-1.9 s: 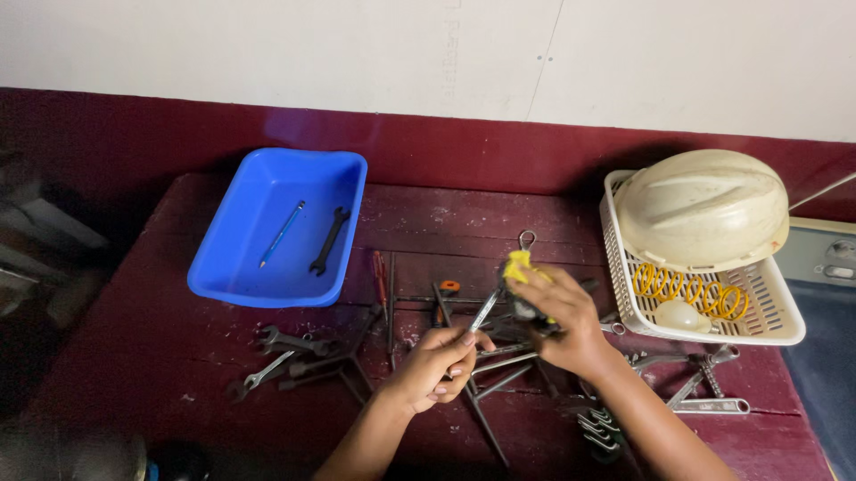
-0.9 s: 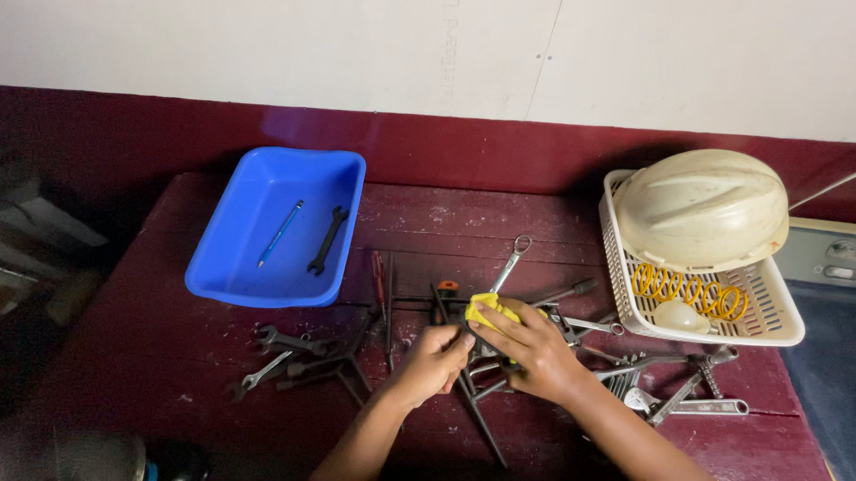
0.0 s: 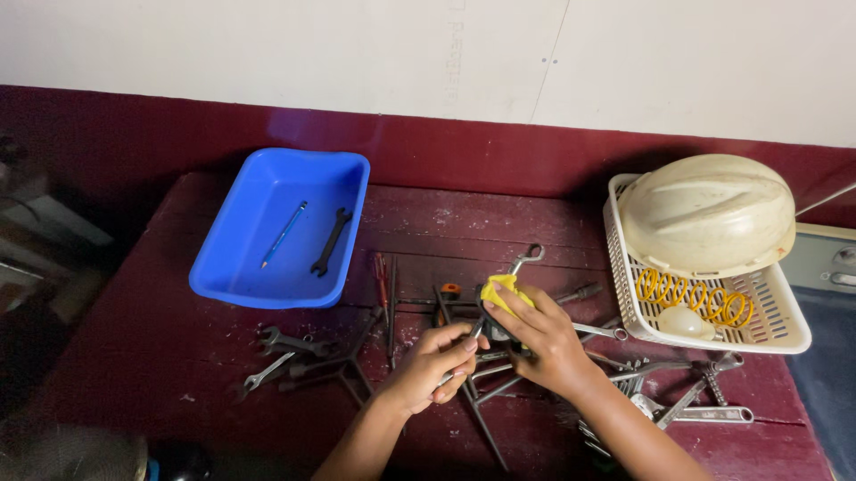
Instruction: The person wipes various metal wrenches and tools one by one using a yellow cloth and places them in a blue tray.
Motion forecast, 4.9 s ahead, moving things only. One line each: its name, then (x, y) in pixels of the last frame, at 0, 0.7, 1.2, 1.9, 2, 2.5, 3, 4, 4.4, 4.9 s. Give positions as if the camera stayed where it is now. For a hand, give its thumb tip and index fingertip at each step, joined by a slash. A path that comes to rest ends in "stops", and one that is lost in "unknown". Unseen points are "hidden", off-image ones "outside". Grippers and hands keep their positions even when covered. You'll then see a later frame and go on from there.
silver offset ring wrench: (487, 317) (488, 310) (484, 310) (485, 298) (484, 300) (482, 302) (480, 303) (496, 311) (497, 316) (508, 308)
yellow and black cloth: (503, 302) (538, 275) (533, 268) (486, 326) (483, 327) (487, 320) (523, 266) (534, 322) (528, 326) (508, 351)
left hand: (471, 339)/(483, 351) (473, 339)/(480, 339) (468, 337)/(470, 323) (472, 332)/(469, 317) (464, 335)/(462, 322) (464, 336)/(461, 317) (459, 340)/(458, 318) (469, 336)/(477, 338) (470, 336)/(471, 340) (476, 331)/(475, 348)
right hand: (513, 348)/(488, 304) (535, 315)/(535, 257) (546, 314)/(528, 255) (488, 364)/(467, 313) (501, 372)/(466, 319) (510, 368)/(470, 320) (529, 310)/(513, 256) (546, 300)/(531, 288) (538, 301)/(526, 294) (503, 326)/(500, 314)

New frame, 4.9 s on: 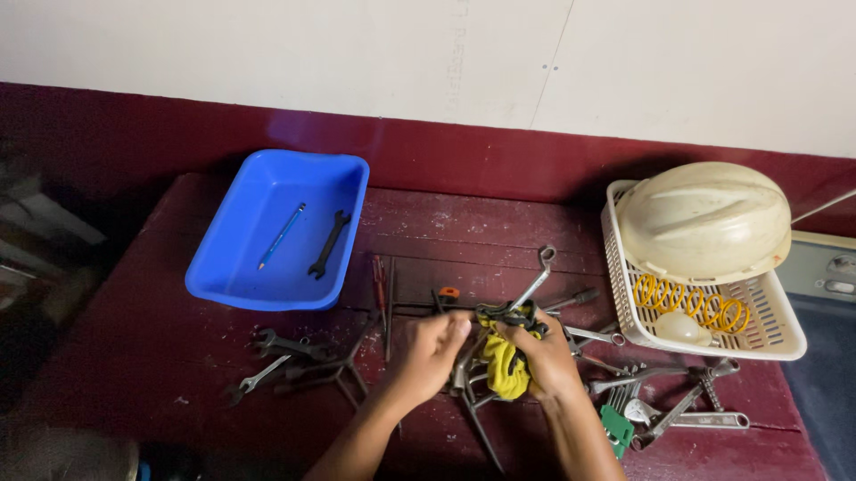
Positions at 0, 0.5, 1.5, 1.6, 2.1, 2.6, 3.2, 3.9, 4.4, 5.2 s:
silver offset ring wrench: (506, 309) (475, 339) (501, 305) (498, 314) (497, 315) (498, 318) (495, 325) (483, 306) (480, 309) (473, 311)
yellow and black cloth: (506, 351) (516, 384) (511, 326) (532, 314) (532, 311) (543, 313) (565, 301) (483, 323) (481, 321) (494, 305)
left hand: (474, 331)/(473, 349) (480, 347)/(467, 324) (477, 338)/(486, 329) (472, 339)/(482, 334) (467, 344)/(468, 332) (466, 346)/(467, 328) (468, 346)/(474, 345) (460, 337)/(462, 338) (458, 348)/(461, 333) (458, 340)/(453, 333)
right hand: (500, 327)/(498, 315) (505, 388)/(494, 349) (513, 304)/(512, 289) (540, 291)/(533, 285) (555, 274)/(531, 272) (559, 277)/(546, 276) (552, 301)/(565, 283) (487, 362)/(468, 319) (494, 362)/(466, 315) (497, 352)/(479, 297)

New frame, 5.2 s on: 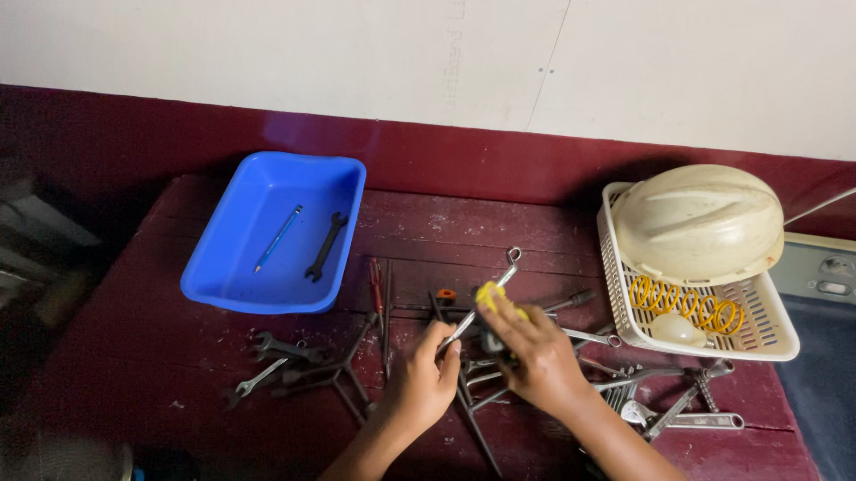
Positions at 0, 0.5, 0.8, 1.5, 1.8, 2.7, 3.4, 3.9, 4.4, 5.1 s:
yellow and black cloth: (495, 309) (486, 320) (528, 283) (534, 282) (499, 337) (496, 311) (488, 334) (491, 336) (495, 320) (522, 287)
left hand: (458, 343)/(454, 336) (456, 341)/(452, 332) (452, 342)/(450, 332) (455, 346)/(452, 335) (456, 346)/(454, 336) (456, 341)/(453, 332) (458, 346)/(467, 347) (463, 355)/(467, 348) (469, 372)/(480, 365) (463, 355)/(483, 361)
right hand: (497, 355)/(481, 300) (495, 370)/(474, 312) (533, 331)/(522, 272) (536, 320)/(534, 259) (502, 356)/(483, 305) (500, 353)/(486, 293) (501, 376)/(472, 328) (504, 379)/(474, 334) (505, 360)/(480, 315) (527, 329)/(511, 275)

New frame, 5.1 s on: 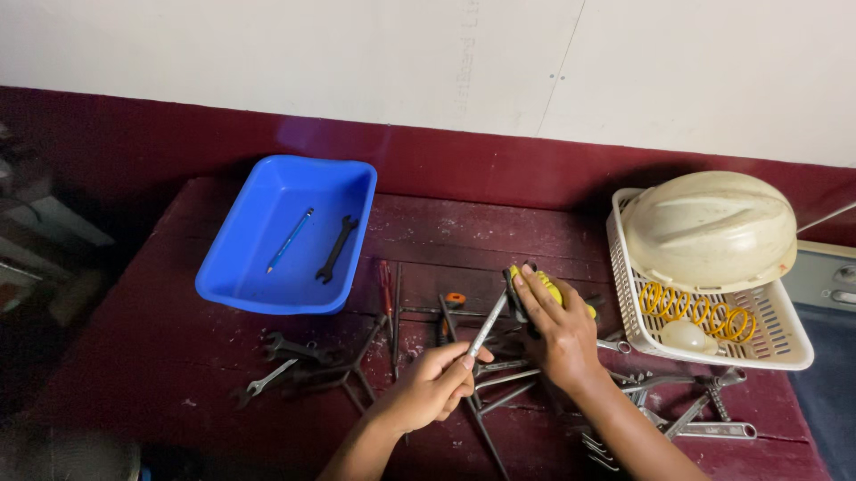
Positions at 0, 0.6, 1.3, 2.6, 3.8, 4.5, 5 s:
silver offset ring wrench: (488, 323) (483, 317) (484, 317) (484, 314) (476, 310) (496, 319) (489, 314)
yellow and black cloth: (528, 290) (518, 290) (510, 306) (497, 317) (515, 293) (471, 350) (543, 321)
left hand: (470, 357)/(489, 363) (470, 358)/(485, 358) (464, 338)/(485, 347) (463, 342)/(460, 338) (398, 312)/(452, 306) (420, 315)/(472, 312) (425, 327)/(460, 309)
right hand: (533, 332)/(517, 278) (521, 342)/(509, 290) (508, 348)/(502, 290) (504, 359)/(484, 305) (510, 347)/(513, 280) (477, 393)/(460, 346) (554, 312)/(552, 285)

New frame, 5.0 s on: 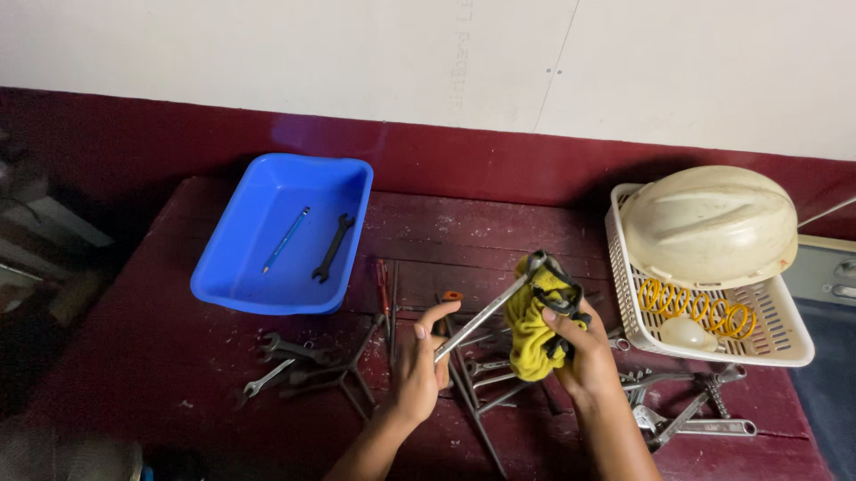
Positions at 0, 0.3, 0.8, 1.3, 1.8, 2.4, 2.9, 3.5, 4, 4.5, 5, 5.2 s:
silver offset ring wrench: (484, 314) (489, 320) (494, 315) (515, 320) (507, 309) (507, 320) (513, 323) (492, 336) (486, 331) (474, 328) (449, 308) (453, 304)
yellow and black cloth: (539, 321) (547, 323) (532, 335) (502, 380) (486, 385) (498, 371) (491, 378) (546, 337) (528, 315) (493, 321) (479, 294) (420, 349)
left hand: (419, 327)/(456, 308) (438, 334)/(462, 314) (449, 337)/(469, 311) (435, 330)/(452, 291) (427, 327)/(452, 298) (444, 342)/(450, 311) (442, 333)/(452, 301) (431, 357)/(439, 326) (429, 360)/(452, 340) (412, 335)/(432, 306) (374, 310)/(411, 302) (374, 311)/(410, 304)
right hand: (549, 312)/(548, 284) (548, 319)/(545, 291) (533, 337)/(528, 302) (529, 367)/(503, 344) (501, 377)/(480, 352) (508, 339)/(485, 340) (509, 342)/(488, 342) (546, 316)/(538, 307) (520, 341)/(536, 296) (479, 361)/(484, 303) (472, 342)/(472, 270) (428, 394)/(408, 327)

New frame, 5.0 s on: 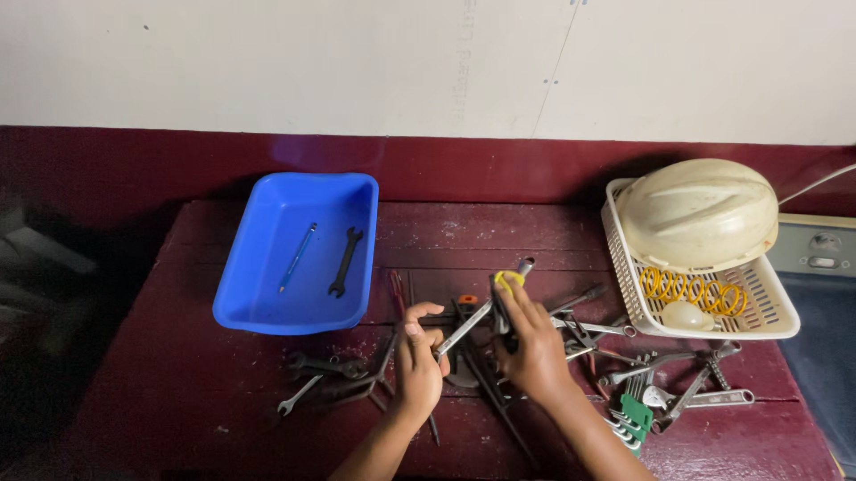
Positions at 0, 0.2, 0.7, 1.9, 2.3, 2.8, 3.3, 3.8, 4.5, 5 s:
silver offset ring wrench: (479, 314) (483, 311) (491, 318) (482, 313) (483, 315) (486, 313) (496, 319) (491, 305) (511, 314) (512, 311)
yellow and black cloth: (506, 299) (457, 355) (529, 283) (520, 293) (538, 319) (528, 327) (537, 323) (527, 328) stops
left hand: (409, 322)/(441, 311) (411, 323)/(440, 312) (440, 325)/(463, 323) (459, 335)/(451, 327) (468, 343)/(471, 327) (469, 339)/(471, 324) (474, 343)/(479, 332) (471, 339)/(474, 322) (489, 343)/(490, 329) (481, 332)/(472, 342)
right hand: (500, 344)/(499, 278) (466, 396)/(448, 337) (539, 333)/(525, 270) (517, 333)/(507, 282) (548, 305)/(534, 290) (526, 322)/(520, 300) (534, 315)/(537, 279) (527, 328)/(519, 302) (549, 297)/(528, 293) (548, 299)/(524, 293)

